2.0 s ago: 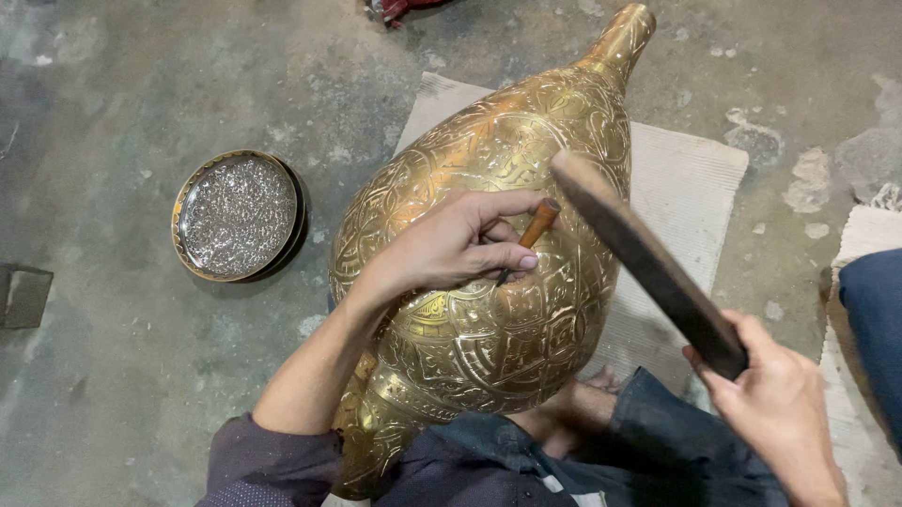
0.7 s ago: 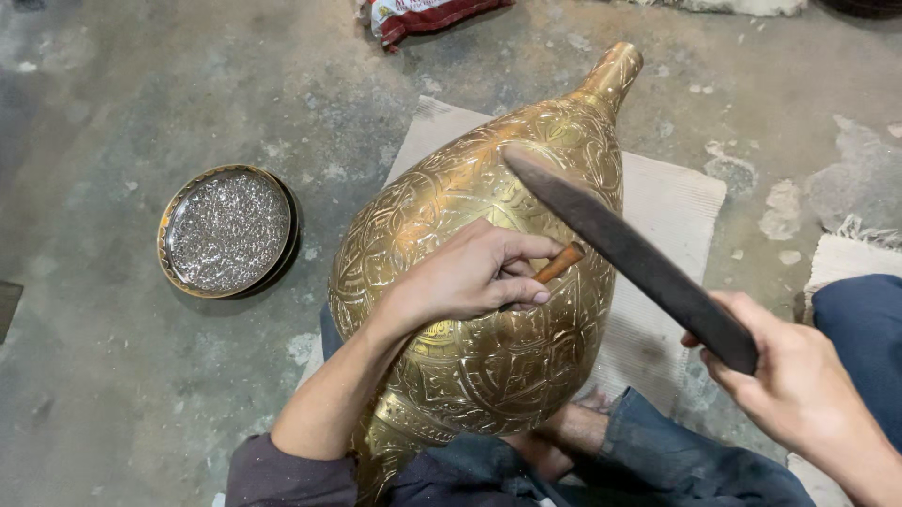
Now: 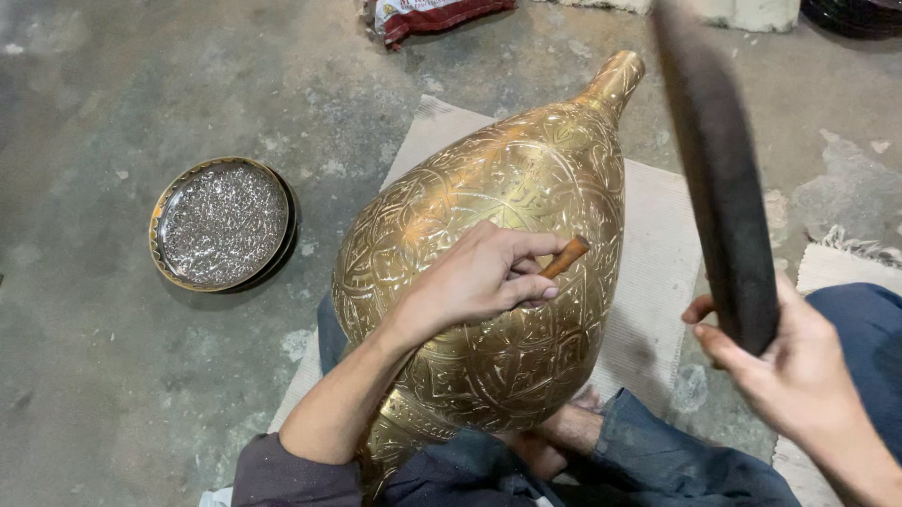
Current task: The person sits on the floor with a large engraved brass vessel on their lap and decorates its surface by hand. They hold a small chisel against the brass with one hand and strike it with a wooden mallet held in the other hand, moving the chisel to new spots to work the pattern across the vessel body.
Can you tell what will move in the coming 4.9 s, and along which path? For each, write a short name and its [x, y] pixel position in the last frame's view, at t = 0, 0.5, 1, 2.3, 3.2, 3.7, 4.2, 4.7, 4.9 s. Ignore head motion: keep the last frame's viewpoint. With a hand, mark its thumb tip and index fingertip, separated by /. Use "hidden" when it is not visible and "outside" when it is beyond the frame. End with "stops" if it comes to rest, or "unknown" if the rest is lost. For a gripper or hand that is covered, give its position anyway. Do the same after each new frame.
wooden mallet: [719, 183] [717, 189] [670, 214] [636, 254] [661, 206] [604, 280] [591, 285] [517, 269] [534, 221]
small orange-handled chisel: [554, 268] [555, 269] [553, 270] [539, 288] [521, 304] [511, 312] [510, 315] [505, 325] [506, 325]
left hand: [557, 291]/[577, 252] [561, 290]/[577, 244] [555, 293]/[568, 263] [544, 302]/[564, 259] [515, 314]/[528, 275] [518, 320]/[521, 314] [522, 327]/[526, 310] [516, 333]/[509, 325] [521, 339]/[514, 316]
right hand: [707, 327]/[714, 277] [715, 327]/[724, 286] [728, 335]/[729, 277] [752, 341]/[730, 274] [779, 336]/[773, 262] [746, 330]/[731, 273] [748, 332]/[734, 276] [715, 328]/[700, 281] [744, 340]/[698, 286]

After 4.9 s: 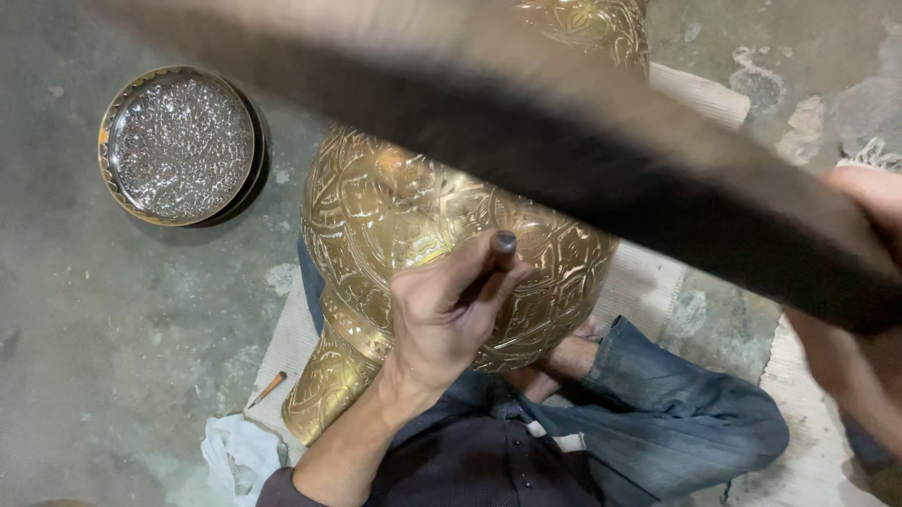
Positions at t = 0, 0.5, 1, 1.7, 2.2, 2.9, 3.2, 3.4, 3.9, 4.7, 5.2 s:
wooden mallet: [536, 134] [618, 221] [648, 186] [577, 120] [726, 94] [619, 188] [610, 198] [854, 148] [625, 195] [862, 194] [636, 194]
small orange-handled chisel: [502, 253] [455, 242] [492, 215] [498, 210] [514, 211] [534, 220] [532, 225] [533, 228] [537, 237] [528, 240] [542, 246]
left hand: [517, 268]/[511, 243] [492, 240]/[492, 234] [512, 220]/[484, 174] [516, 223]/[510, 196] [522, 234]/[523, 189] [539, 244]/[548, 194] [539, 243]/[550, 202] [529, 254]/[540, 210] [536, 266]/[548, 219] [513, 265]/[534, 208] [526, 270]/[552, 223]
right hand: [762, 266]/[720, 207] [788, 295]/[766, 233] [790, 280]/[776, 210] [786, 197]/[777, 143] [769, 215]/[760, 167] [804, 279]/[773, 216] [784, 279]/[770, 223] [762, 268]/[766, 222] [778, 292]/[769, 233] [773, 332]/[780, 303] [734, 320]/[751, 261]

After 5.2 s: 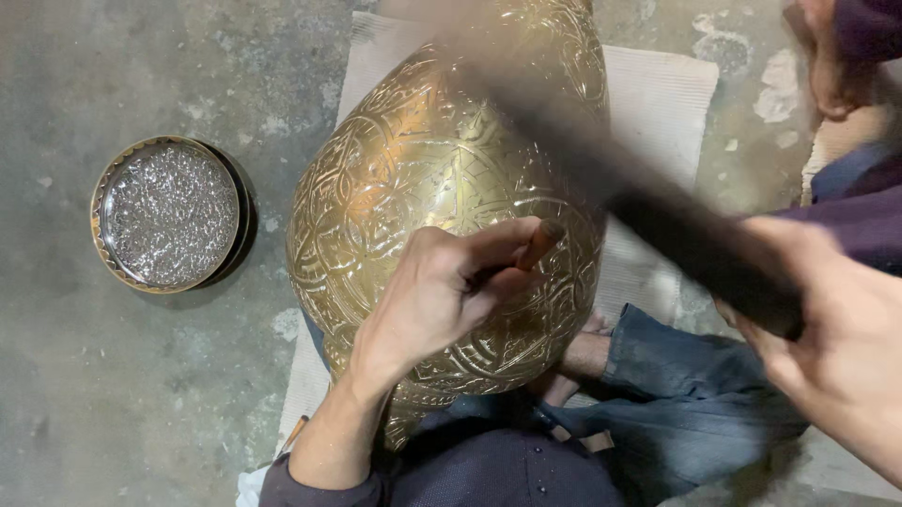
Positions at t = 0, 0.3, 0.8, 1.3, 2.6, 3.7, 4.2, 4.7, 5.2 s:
wooden mallet: [620, 180] [738, 160] [794, 151] [634, 233] [735, 254] [764, 326] [741, 353] [741, 348] [757, 339]
small orange-handled chisel: [533, 252] [542, 262] [550, 268] [557, 278] [407, 186] [534, 258] [528, 270] [520, 265] [517, 255]
left hand: [522, 279]/[538, 227] [530, 290]/[553, 245] [546, 295]/[571, 250] [554, 303]/[578, 274] [423, 213]/[424, 163] [519, 284]/[580, 267] [508, 293]/[558, 285] [498, 292]/[561, 273] [498, 282]/[559, 262]
right hand: [744, 291]/[749, 228] [749, 293]/[762, 229] [733, 321]/[733, 253] [734, 331]/[740, 271] [639, 351]/[650, 343] [635, 348]/[656, 351] [627, 353]/[651, 356] [625, 357]/[647, 353] [635, 352]/[658, 349]

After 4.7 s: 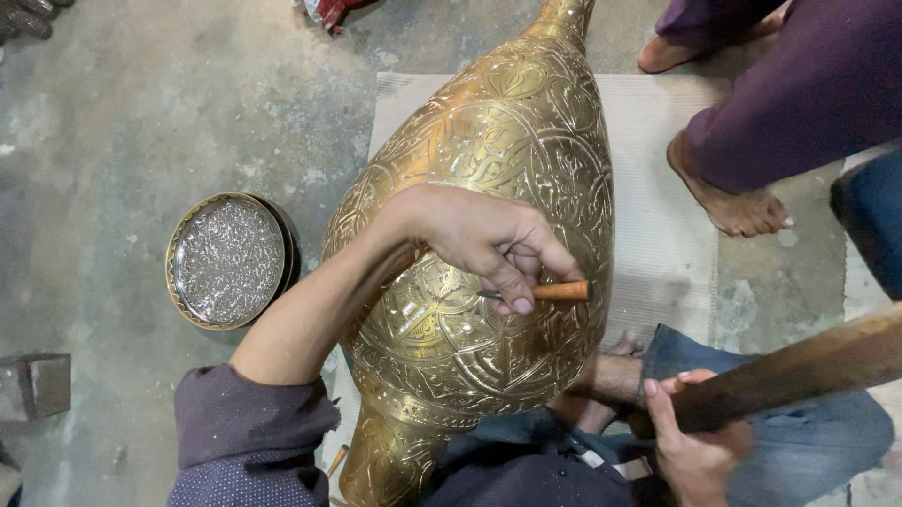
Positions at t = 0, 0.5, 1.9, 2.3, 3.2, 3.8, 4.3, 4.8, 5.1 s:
wooden mallet: [796, 369] [813, 358] [676, 294] [809, 310] [785, 239] [698, 200] [802, 195] [682, 177] [759, 115]
small orange-handled chisel: [543, 292] [539, 282] [536, 268] [539, 267] [530, 259] [526, 253] [525, 250] [526, 243] [527, 243]
left hand: [522, 318]/[585, 297] [521, 308]/[581, 286] [524, 296]/[578, 264] [525, 293]/[575, 263] [524, 285]/[562, 258] [517, 278]/[553, 244] [520, 273]/[558, 230] [523, 272]/[557, 225] [525, 271]/[558, 222]
right hand: [668, 382]/[692, 378] [677, 376]/[704, 373] [669, 351]/[703, 334] [695, 346]/[725, 331] [675, 322]/[700, 291] [678, 306]/[683, 267] [710, 269]/[748, 218] [698, 263]/[710, 207] [693, 257]/[709, 207]

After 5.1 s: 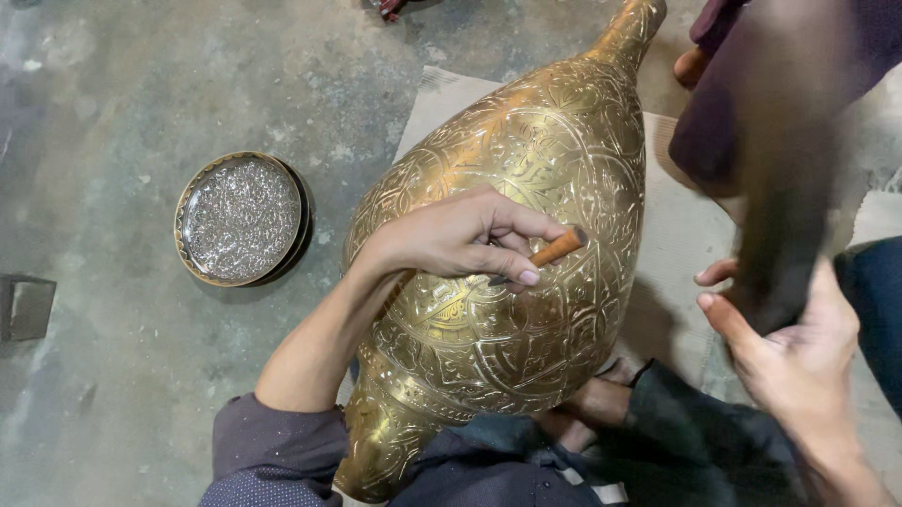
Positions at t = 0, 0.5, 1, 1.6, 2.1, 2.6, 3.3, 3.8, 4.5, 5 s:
wooden mallet: [786, 176] [632, 229] [758, 175] [673, 196] [845, 153] [850, 171] [871, 163] [632, 215] [806, 140] [646, 225]
small orange-handled chisel: [544, 255] [535, 253] [539, 252] [529, 252] [518, 254] [530, 254] [532, 244] [539, 250] [539, 254] [517, 242]
left hand: [538, 282]/[576, 241] [529, 277]/[566, 235] [533, 279]/[566, 239] [525, 280]/[553, 239] [517, 273]/[542, 231] [527, 278]/[552, 227] [530, 269]/[555, 218] [539, 279]/[566, 233] [532, 284]/[558, 236] [521, 269]/[536, 228]
right hand: [698, 299]/[723, 254] [712, 321]/[704, 262] [703, 291]/[729, 250] [709, 292]/[728, 224] [733, 266]/[783, 205] [734, 265]/[778, 208] [758, 267]/[787, 220] [744, 280]/[728, 230] [699, 249]/[736, 198] [718, 297]/[721, 249]

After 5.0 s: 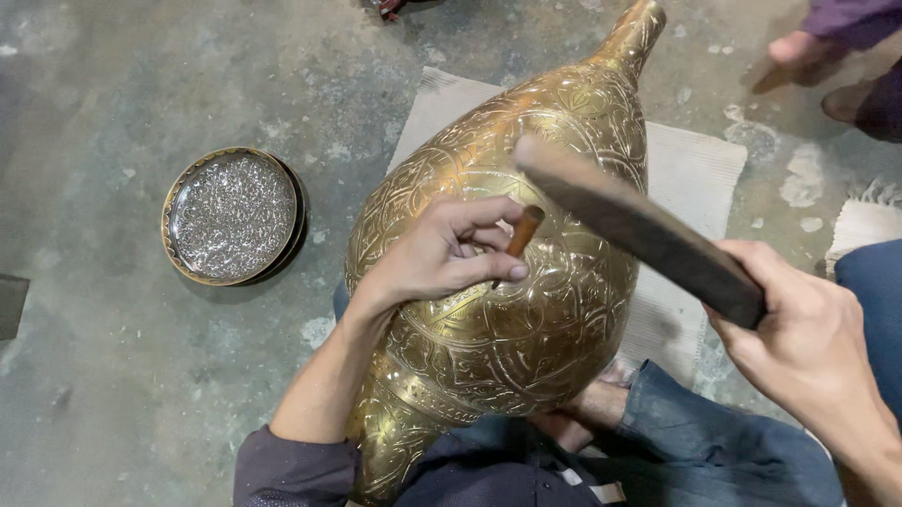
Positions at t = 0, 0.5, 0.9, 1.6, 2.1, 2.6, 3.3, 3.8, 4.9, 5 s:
wooden mallet: [641, 230] [641, 256] [709, 201] [655, 213] [626, 236] [764, 190] [645, 270] [627, 281] [747, 418] [605, 329]
small orange-handled chisel: [517, 244] [537, 240] [522, 248] [531, 251] [544, 256] [551, 258] [548, 277] [554, 286] [529, 314] [527, 316]
left hand: [521, 271]/[535, 230] [541, 269]/[558, 208] [527, 275]/[540, 223] [527, 281]/[548, 229] [538, 286]/[566, 241] [546, 289]/[577, 243] [539, 298]/[581, 263] [544, 305]/[580, 285] [513, 329]/[557, 312] [512, 331]/[545, 318]
right hand: [710, 301]/[713, 254] [693, 326]/[700, 274] [723, 306]/[730, 269] [693, 302]/[708, 240] [686, 331]/[685, 275] [681, 307]/[706, 279] [672, 348]/[694, 310] [658, 367]/[675, 317] [659, 398]/[711, 390] [630, 408]/[654, 374]

